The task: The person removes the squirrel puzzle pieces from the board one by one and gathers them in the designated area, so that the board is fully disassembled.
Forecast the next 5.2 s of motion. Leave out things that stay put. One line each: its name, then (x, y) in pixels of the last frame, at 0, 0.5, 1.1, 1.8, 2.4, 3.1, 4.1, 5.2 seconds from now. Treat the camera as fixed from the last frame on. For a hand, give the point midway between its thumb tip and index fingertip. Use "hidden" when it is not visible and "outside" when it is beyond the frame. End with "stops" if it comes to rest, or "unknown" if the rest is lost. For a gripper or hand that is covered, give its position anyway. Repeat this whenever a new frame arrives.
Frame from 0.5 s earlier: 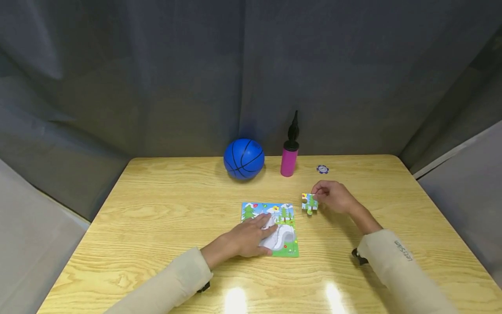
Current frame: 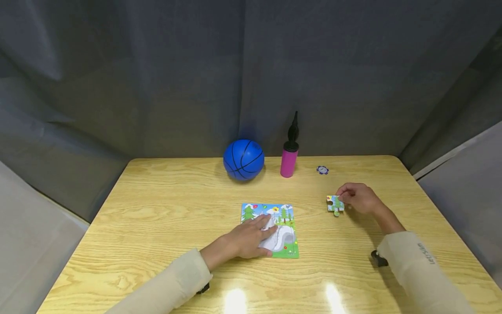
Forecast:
puzzle piece with sun and trees: (335, 204) (346, 207) stops
puzzle piece with blue sky: (267, 209) (267, 209) (267, 209) (267, 209) (267, 210) (267, 211) (281, 209) (322, 206)
right hand: (343, 195) (352, 198) (340, 195) (292, 201) (279, 208) (278, 207) (296, 200) (333, 199)

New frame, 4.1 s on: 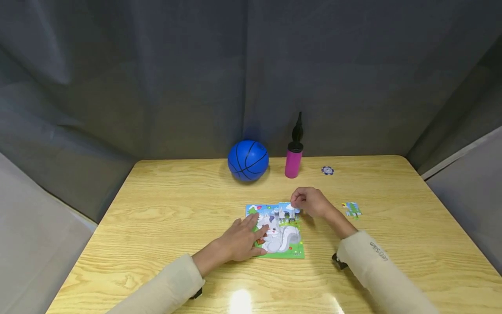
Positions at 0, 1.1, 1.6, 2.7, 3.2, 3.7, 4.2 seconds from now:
puzzle piece with blue sky: (285, 209) (328, 207) stops
right hand: (301, 201) (338, 200) (340, 201) (293, 201) (275, 206) (268, 211) (268, 208)

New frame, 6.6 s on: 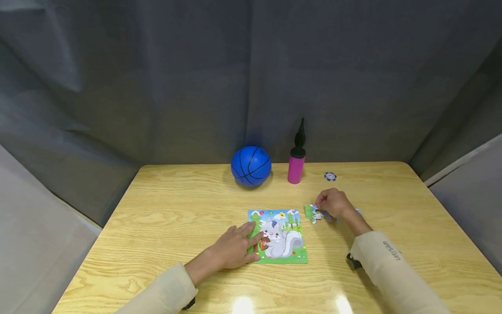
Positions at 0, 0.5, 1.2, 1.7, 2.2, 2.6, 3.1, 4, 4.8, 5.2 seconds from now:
puzzle piece with squirrel tail: (293, 236) (293, 236) (293, 236) (293, 236) (294, 238) (294, 237) (292, 232) (348, 229) (362, 236) (361, 236)
right hand: (322, 204) (323, 205) (307, 211) (298, 223) (296, 226) (296, 225) (300, 222) (354, 218) (368, 223) (351, 214)

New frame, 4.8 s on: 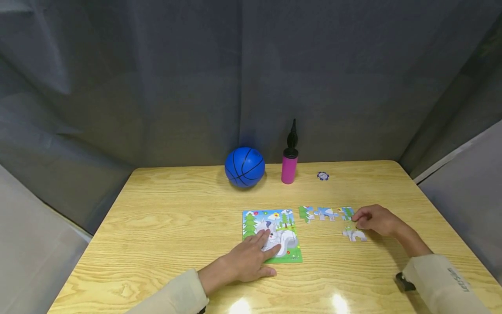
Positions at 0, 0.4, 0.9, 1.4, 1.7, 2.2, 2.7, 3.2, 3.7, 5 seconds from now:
puzzle piece with squirrel ear and cheek: (272, 234) (272, 234) (272, 234) (272, 234) (272, 234) (270, 233) (271, 232) (276, 229) (305, 227) (331, 234)
right hand: (360, 220) (344, 213) (305, 213) (281, 221) (278, 224) (277, 223) (276, 221) (282, 216) (310, 212) (335, 219)

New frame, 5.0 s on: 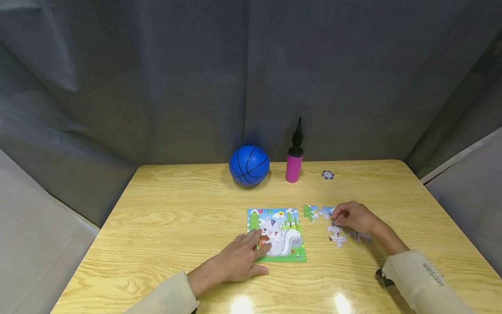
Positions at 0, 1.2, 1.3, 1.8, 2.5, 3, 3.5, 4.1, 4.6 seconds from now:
puzzle piece with squirrel face and tree: (261, 232) (261, 232) (261, 232) (261, 232) (259, 233) (260, 231) (260, 230) (292, 223) (313, 230)
right hand: (340, 219) (286, 218) (282, 220) (272, 222) (270, 224) (269, 222) (269, 221) (300, 215) (320, 220)

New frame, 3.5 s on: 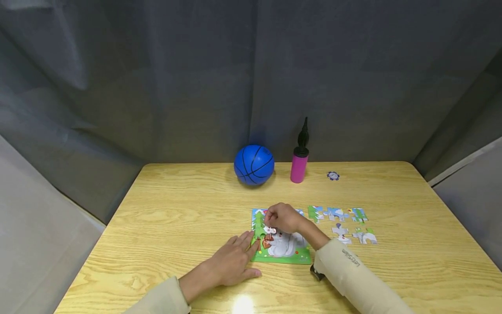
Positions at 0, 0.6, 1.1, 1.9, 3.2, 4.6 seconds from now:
puzzle piece with squirrel face and tree: (264, 230) (297, 224) (318, 231) (323, 234) hidden hidden
right hand: (274, 221) (305, 215) (325, 221) (327, 222) (302, 234) (299, 237)

